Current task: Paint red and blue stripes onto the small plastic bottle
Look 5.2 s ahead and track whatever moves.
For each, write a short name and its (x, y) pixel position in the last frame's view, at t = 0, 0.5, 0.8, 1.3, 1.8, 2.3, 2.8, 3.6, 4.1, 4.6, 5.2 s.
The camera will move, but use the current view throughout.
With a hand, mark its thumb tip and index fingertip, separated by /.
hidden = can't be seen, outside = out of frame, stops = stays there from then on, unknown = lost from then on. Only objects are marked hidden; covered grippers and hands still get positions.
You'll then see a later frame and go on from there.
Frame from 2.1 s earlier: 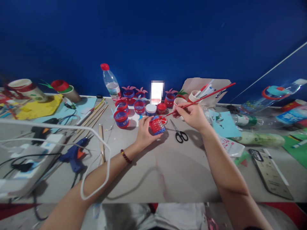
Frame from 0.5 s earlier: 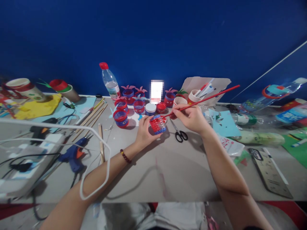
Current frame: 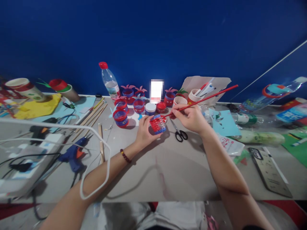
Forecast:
long red paintbrush: (200, 102) (195, 103) (198, 100) (201, 100) (197, 102) (199, 103) (198, 103) (194, 105) (203, 99) (198, 103) (199, 105)
right hand: (173, 110)/(172, 117) (171, 112)/(170, 120) (173, 110)/(173, 119) (173, 111)/(171, 116) (172, 112)/(170, 120) (173, 111)/(171, 118) (173, 113)/(172, 119) (169, 114)/(167, 120) (176, 108)/(174, 114) (172, 113)/(170, 119) (172, 113)/(168, 118)

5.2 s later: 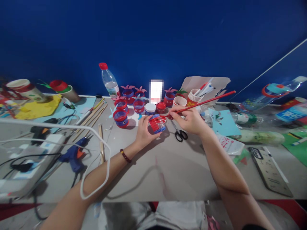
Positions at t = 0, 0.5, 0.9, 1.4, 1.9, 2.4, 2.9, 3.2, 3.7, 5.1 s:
long red paintbrush: (198, 105) (196, 105) (195, 103) (203, 98) (197, 100) (194, 102) (196, 100) (201, 98) (196, 101) (195, 96)
right hand: (171, 113)/(168, 118) (171, 113)/(168, 120) (170, 112)/(168, 119) (175, 108)/(173, 114) (173, 110)/(174, 119) (171, 112)/(170, 120) (173, 110)/(174, 120) (174, 109)/(174, 116) (172, 112)/(173, 121) (171, 105)/(174, 111)

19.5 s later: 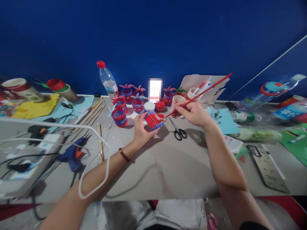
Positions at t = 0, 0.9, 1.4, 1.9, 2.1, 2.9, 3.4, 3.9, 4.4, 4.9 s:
long red paintbrush: (198, 96) (195, 97) (201, 95) (198, 96) (199, 96) (206, 93) (200, 97) stops
left hand: (158, 128)/(148, 113) (159, 129)/(150, 114) (159, 131)/(151, 116) (159, 131)/(152, 116) (160, 131)/(152, 116) (158, 130)/(150, 112) (157, 131)/(153, 114) stops
right hand: (173, 107)/(173, 113) (171, 106)/(171, 111) (178, 101)/(178, 107) (173, 105)/(173, 110) (176, 103)/(175, 109) (179, 100)/(179, 104) (173, 106)/(172, 111) stops

